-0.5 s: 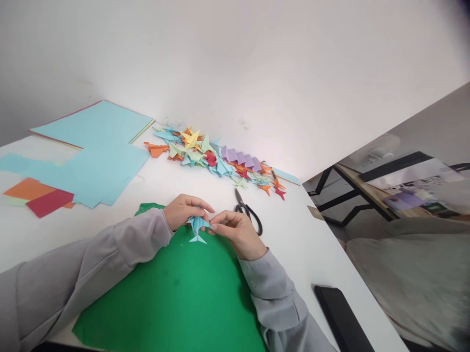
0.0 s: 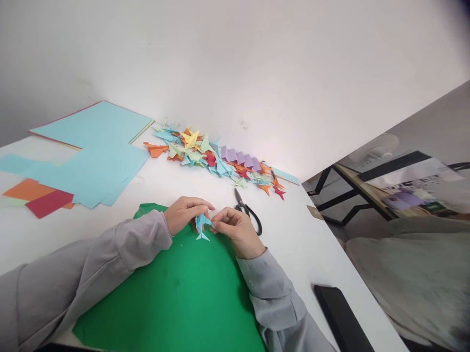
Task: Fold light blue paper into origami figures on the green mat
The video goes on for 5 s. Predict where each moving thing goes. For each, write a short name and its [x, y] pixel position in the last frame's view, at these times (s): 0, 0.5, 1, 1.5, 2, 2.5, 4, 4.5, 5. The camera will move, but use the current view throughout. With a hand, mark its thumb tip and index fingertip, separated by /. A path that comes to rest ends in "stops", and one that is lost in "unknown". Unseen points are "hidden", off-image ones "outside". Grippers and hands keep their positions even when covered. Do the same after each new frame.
small light blue origami figure: [201, 224] [199, 223] [197, 219] [198, 220] [201, 218] [204, 219] stops
right hand: [210, 224]/[214, 223] [209, 225]/[219, 219] [213, 217]/[214, 212] [211, 220]/[208, 218] [212, 215]/[213, 215] [214, 215]/[218, 207] [217, 209]/[218, 214] [221, 208]/[220, 215] [225, 205]/[224, 215]

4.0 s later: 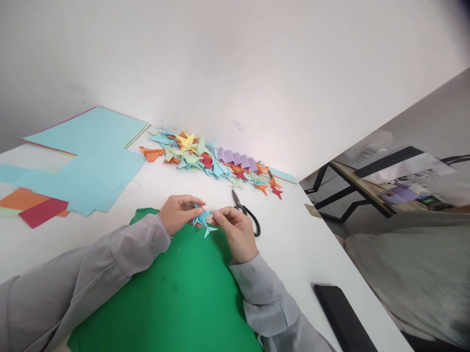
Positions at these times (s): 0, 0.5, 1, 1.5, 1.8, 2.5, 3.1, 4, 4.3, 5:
small light blue origami figure: [203, 219] [203, 220] [204, 220] [197, 206] [198, 201] [194, 194] [197, 195] [197, 198] [198, 200] [201, 198]
left hand: [209, 212]/[206, 207] [211, 216]/[207, 208] [211, 215]/[207, 207] [202, 199]/[198, 196] [202, 195]/[196, 192] [195, 197]/[195, 193] [197, 197]/[196, 193] [195, 196]/[196, 195] [195, 198]/[194, 197] [199, 209]/[198, 207]
right hand: [213, 212]/[214, 217] [217, 210]/[217, 218] [221, 208]/[220, 218] [210, 210]/[209, 210] [204, 202]/[201, 203] [202, 195]/[196, 194] [204, 196]/[198, 194] [203, 197]/[199, 197] [202, 200]/[198, 200] [208, 197]/[206, 199]

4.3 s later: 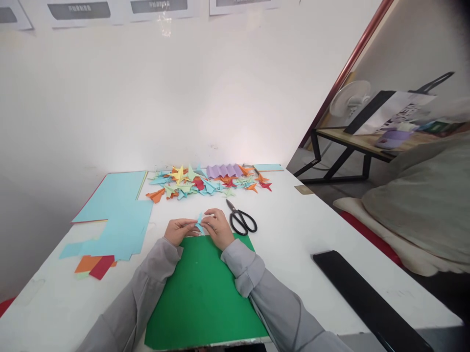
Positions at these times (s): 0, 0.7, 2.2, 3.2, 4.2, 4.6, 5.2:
left hand: [196, 224]/[197, 222] [202, 231]/[201, 229] [204, 232]/[200, 231] [202, 234]/[194, 222] [197, 225]/[194, 223] stops
right hand: [203, 222]/[200, 224] [206, 219]/[205, 221] [204, 221]/[202, 222] [204, 221]/[202, 223] [200, 227]/[203, 213] [207, 215]/[207, 221] [205, 221]/[207, 216]

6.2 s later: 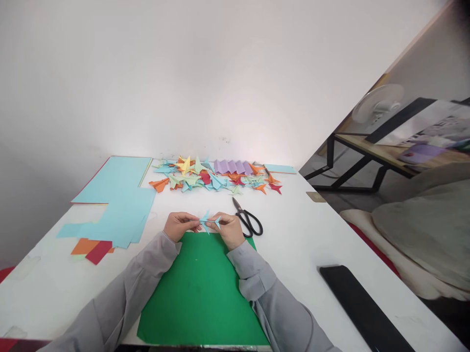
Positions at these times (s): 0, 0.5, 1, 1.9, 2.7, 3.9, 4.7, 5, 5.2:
small light blue origami figure: [205, 222] [208, 220] [226, 202] [249, 193] hidden [248, 193] stops
left hand: [202, 222]/[200, 221] [198, 219]/[195, 218] [190, 212]/[187, 211] [191, 211]/[188, 211] [192, 212]/[188, 212] [192, 212]/[189, 212] [192, 212]/[189, 213] [190, 218]/[188, 221] [164, 231]/[165, 229]
right hand: [205, 225]/[209, 223] [209, 221]/[213, 219] [227, 207]/[229, 205] [253, 195]/[256, 193] unknown

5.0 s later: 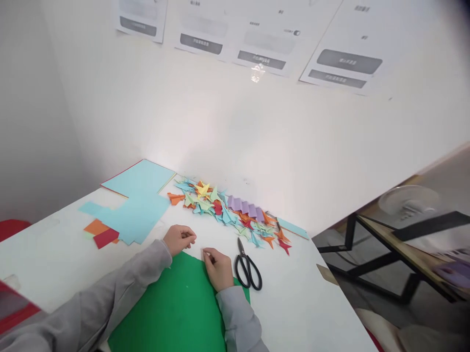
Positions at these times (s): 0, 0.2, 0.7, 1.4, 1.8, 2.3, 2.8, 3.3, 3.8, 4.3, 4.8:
light blue paper sheet: [142, 216] [142, 216] [142, 216] [141, 214] [144, 209] [150, 169] [199, 253] [206, 252] [205, 251] [207, 231] [207, 239]
left hand: [199, 237]/[195, 239] [172, 239]/[173, 237] [140, 233]/[144, 224] [139, 209]/[132, 199] [136, 195]/[130, 197] [136, 169]/[130, 168] [196, 233]/[195, 220] [193, 239]/[199, 231] [196, 247]/[200, 238] [199, 243]/[198, 240] [200, 244]/[198, 244]
right hand: [206, 252]/[201, 251] [206, 254]/[202, 253] [206, 255]/[202, 254] [206, 255]/[201, 254] [206, 255]/[201, 254] [209, 253]/[205, 248] [217, 259]/[223, 241] [216, 257]/[220, 246] [213, 262]/[217, 248] [216, 256]/[219, 249] [214, 253]/[215, 247]

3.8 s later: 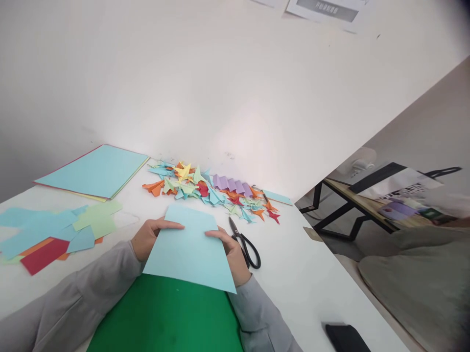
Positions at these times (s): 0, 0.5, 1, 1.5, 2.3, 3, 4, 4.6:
light blue paper sheet: [190, 248] [190, 219] [192, 229] [191, 232] [194, 240] stops
left hand: [180, 243]/[184, 229] [183, 236]/[181, 232] [184, 238]/[182, 237] [182, 230]/[177, 237] [184, 232]/[181, 226] [181, 225]/[177, 232] stops
right hand: [204, 257]/[207, 238] [206, 248]/[209, 237] [203, 244]/[204, 236] [210, 236]/[220, 223] [220, 231]/[218, 236] stops

